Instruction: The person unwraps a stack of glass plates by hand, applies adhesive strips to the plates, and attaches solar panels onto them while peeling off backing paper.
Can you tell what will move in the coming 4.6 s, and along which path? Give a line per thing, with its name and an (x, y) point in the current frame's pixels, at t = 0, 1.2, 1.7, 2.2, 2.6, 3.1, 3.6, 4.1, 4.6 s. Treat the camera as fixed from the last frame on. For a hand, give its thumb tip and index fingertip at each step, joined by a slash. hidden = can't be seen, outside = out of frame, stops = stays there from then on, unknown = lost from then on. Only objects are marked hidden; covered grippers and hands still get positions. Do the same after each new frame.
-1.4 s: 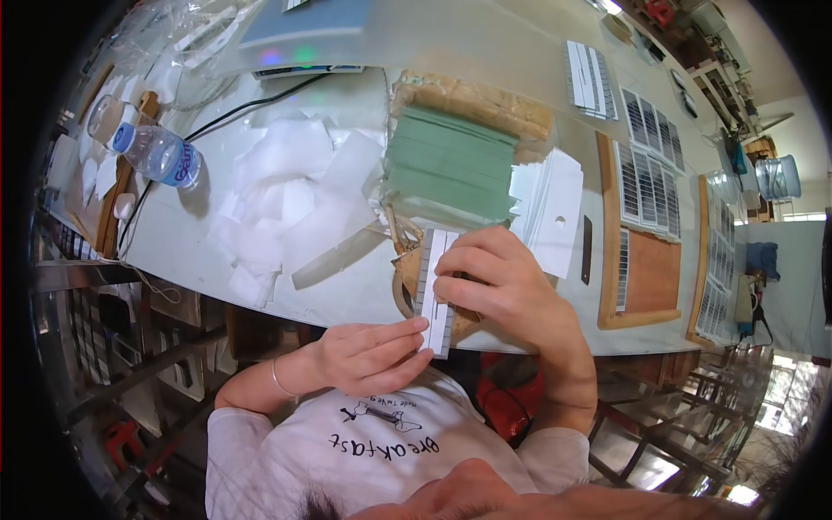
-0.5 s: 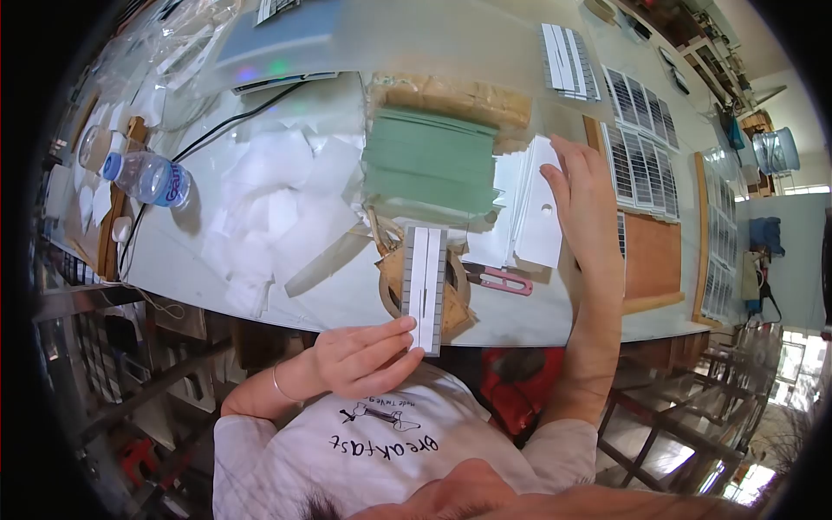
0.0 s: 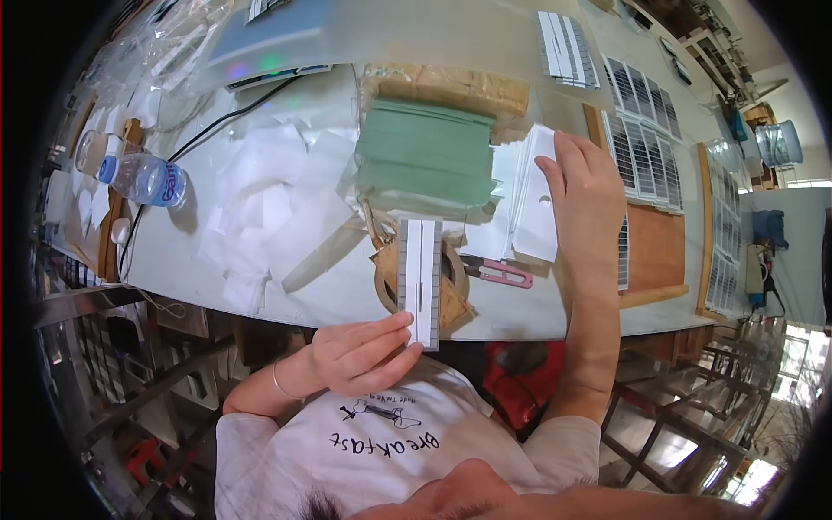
solar cell strip: (419, 283) (416, 299) hidden hidden hidden hidden (375, 261) stops
white backing sheet with a hole: (536, 195) (555, 221) (429, 301) (416, 288) (415, 285) (417, 318) hidden hidden hidden
left hand: (404, 344)/(414, 349) (397, 354)/(399, 360) (410, 364)/(414, 368) (399, 349)/(403, 349) (401, 348)/(401, 348) (369, 369)/(369, 365) (302, 275)/(309, 245) (306, 279)/(304, 251) (309, 278)/(304, 251)
right hand: (545, 162)/(562, 139) (562, 295)/(570, 273) (453, 265)/(443, 247) (431, 247)/(426, 237) (431, 248)/(426, 237) (463, 260)/(440, 247) (451, 260)/(468, 224) (451, 261)/(456, 243) (453, 260)/(457, 241)

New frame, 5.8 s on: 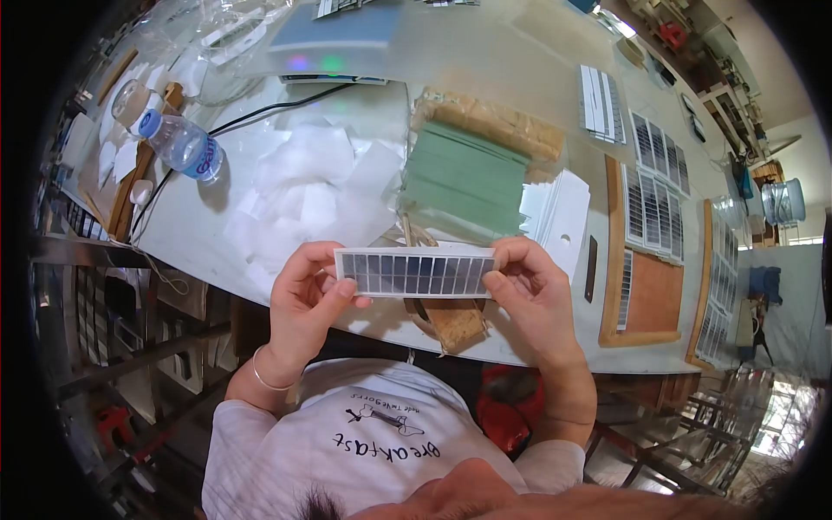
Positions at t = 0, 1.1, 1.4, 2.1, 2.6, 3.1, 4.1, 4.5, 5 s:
solar cell strip: (416, 273) (421, 285) (444, 312) (432, 310) (444, 317) (430, 334) (682, 223) (676, 215) hidden
left hand: (349, 282)/(344, 252) (356, 288)/(351, 251) (391, 310)/(397, 283) (372, 317)/(375, 311) (385, 322)/(390, 319) (374, 337)/(379, 333) outside outside (357, 292)/(343, 269)
right hand: (485, 279)/(491, 260) (490, 290)/(504, 265) (500, 324)/(501, 314) (483, 315)/(483, 305) (495, 322)/(496, 313) (485, 340)/(483, 330) (688, 238)/(688, 235) (675, 230)/(680, 224) (440, 224)/(437, 198)

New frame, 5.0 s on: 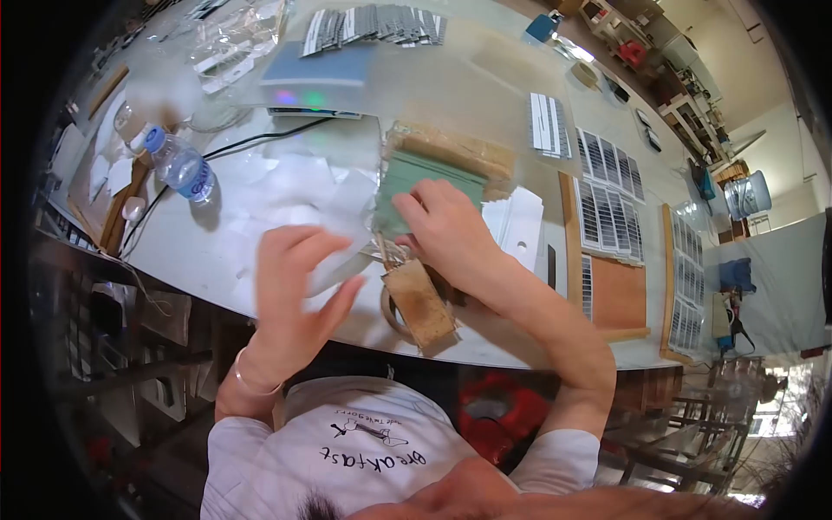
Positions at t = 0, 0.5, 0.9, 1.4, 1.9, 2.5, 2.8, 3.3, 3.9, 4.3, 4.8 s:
translucent film strip: hidden (301, 265) (359, 284) (348, 316) (424, 309) (422, 302) (416, 304) (414, 302) (414, 305) (414, 305) hidden
solar cell strip: hidden hidden hidden hidden hidden hidden hidden hidden (544, 117) (452, 266) (418, 303)
left hand: (343, 286)/(334, 260) (297, 233)/(295, 227) (343, 285)/(339, 266) (340, 287)/(336, 272) (404, 367)/(418, 357) (399, 363)/(413, 347) (399, 366)/(409, 359) (396, 366)/(411, 359) (374, 356)/(393, 351) (365, 379)/(380, 381) (394, 356)/(409, 354)
right hand: (410, 236)/(407, 213) (436, 280)/(435, 213) (372, 326)/(384, 281) (381, 334)/(391, 314) (432, 288)/(431, 249) (439, 254)/(444, 248) (433, 261)/(440, 253) (442, 258)/(448, 239) (538, 91)/(545, 77) (469, 231)/(473, 191) (419, 273)/(421, 247)

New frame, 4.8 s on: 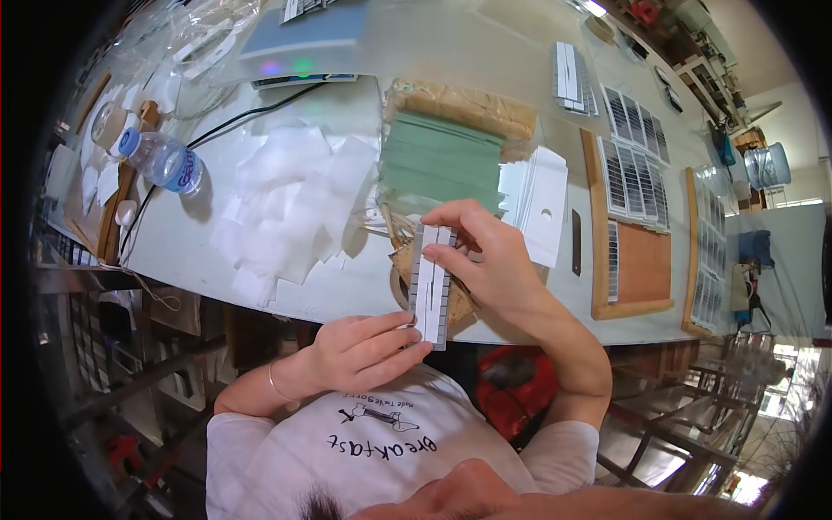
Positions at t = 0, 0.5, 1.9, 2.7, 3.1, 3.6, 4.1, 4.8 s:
solar cell strip: (432, 286) (433, 283) (433, 284) (431, 284) (431, 284) hidden hidden (404, 275)
white backing sheet with a hole: (546, 207) (546, 207) (546, 207) (541, 210) (587, 199) (436, 291) (431, 290) (403, 274)
left hand: (408, 345)/(424, 344) (409, 342)/(425, 340) (412, 345)/(423, 344) (410, 344)/(425, 345) (414, 345)/(426, 343) (405, 342)/(415, 347) (404, 339)/(411, 339) (349, 312)/(354, 291)
right hand: (431, 253)/(432, 222) (446, 246)/(450, 229) (465, 240)/(470, 218) (558, 179)/(565, 162) (613, 196)/(625, 181) (453, 256)/(454, 224) (449, 252)/(444, 245) (466, 256)/(464, 237)

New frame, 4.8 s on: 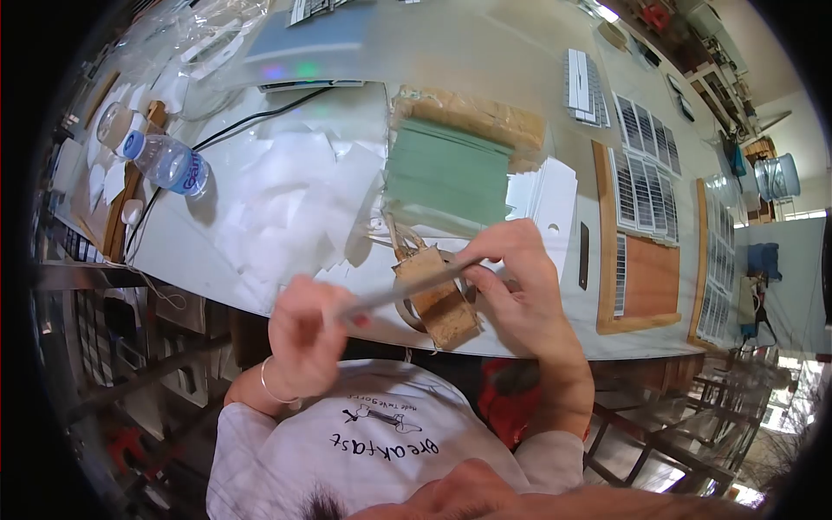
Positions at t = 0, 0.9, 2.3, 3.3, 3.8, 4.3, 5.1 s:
translucent film strip: hidden (397, 268) (396, 285) (346, 277) (308, 263) (450, 34) (384, 66)
solar cell strip: (406, 290) (393, 270) (391, 280) (312, 283) (282, 287) (292, 286) (274, 287)
white backing sheet with a hole: (406, 287) (391, 250) (403, 267) (308, 258) (285, 302) (294, 285) (271, 264)
left hand: (349, 325)/(355, 305) (321, 273)/(329, 262) (316, 277)/(321, 267) (264, 286)/(275, 270) (255, 308)/(251, 267) (275, 314)/(254, 270) (238, 289)/(251, 260)
right hand: (470, 271)/(468, 253) (463, 268)/(470, 261) (447, 310)/(466, 266) (368, 328)/(355, 247) (311, 301)/(290, 225) (421, 60)/(401, 8) (330, 301)/(314, 241)

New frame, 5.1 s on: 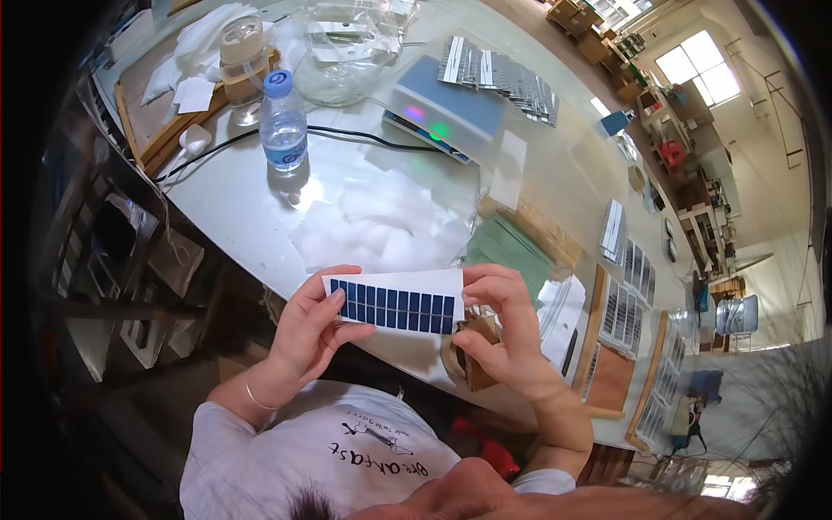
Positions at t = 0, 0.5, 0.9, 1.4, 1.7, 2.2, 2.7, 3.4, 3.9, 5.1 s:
solar cell strip: (393, 307) (416, 315) (420, 326) (368, 310) (339, 270) (323, 261) (306, 256) (323, 261) (322, 251) (352, 228)
white backing sheet with a hole: (395, 286) (416, 315) (420, 326) (367, 307) (339, 270) (323, 261) (306, 256) (323, 261) (322, 251) (352, 228)
translucent film strip: hidden hidden hidden hidden hidden hidden hidden (432, 278) (406, 265) (408, 277)
left hand: (337, 291)/(355, 271) (359, 312)/(376, 287) (370, 322)/(393, 292) (329, 306)/(350, 272) (290, 277)/(302, 243) (277, 270)/(291, 238) (268, 273)/(279, 232) (282, 273)/(294, 237) (283, 263)/(297, 229) (314, 240)/(328, 210)
right hand: (450, 334)/(470, 289) (474, 318)/(476, 311) (477, 324)/(480, 317) (506, 301)/(512, 289) (447, 256)/(451, 230) (417, 266)/(409, 240) (423, 255)/(422, 243) (465, 260)/(453, 249) (430, 265)/(431, 245) (397, 254)/(403, 247)

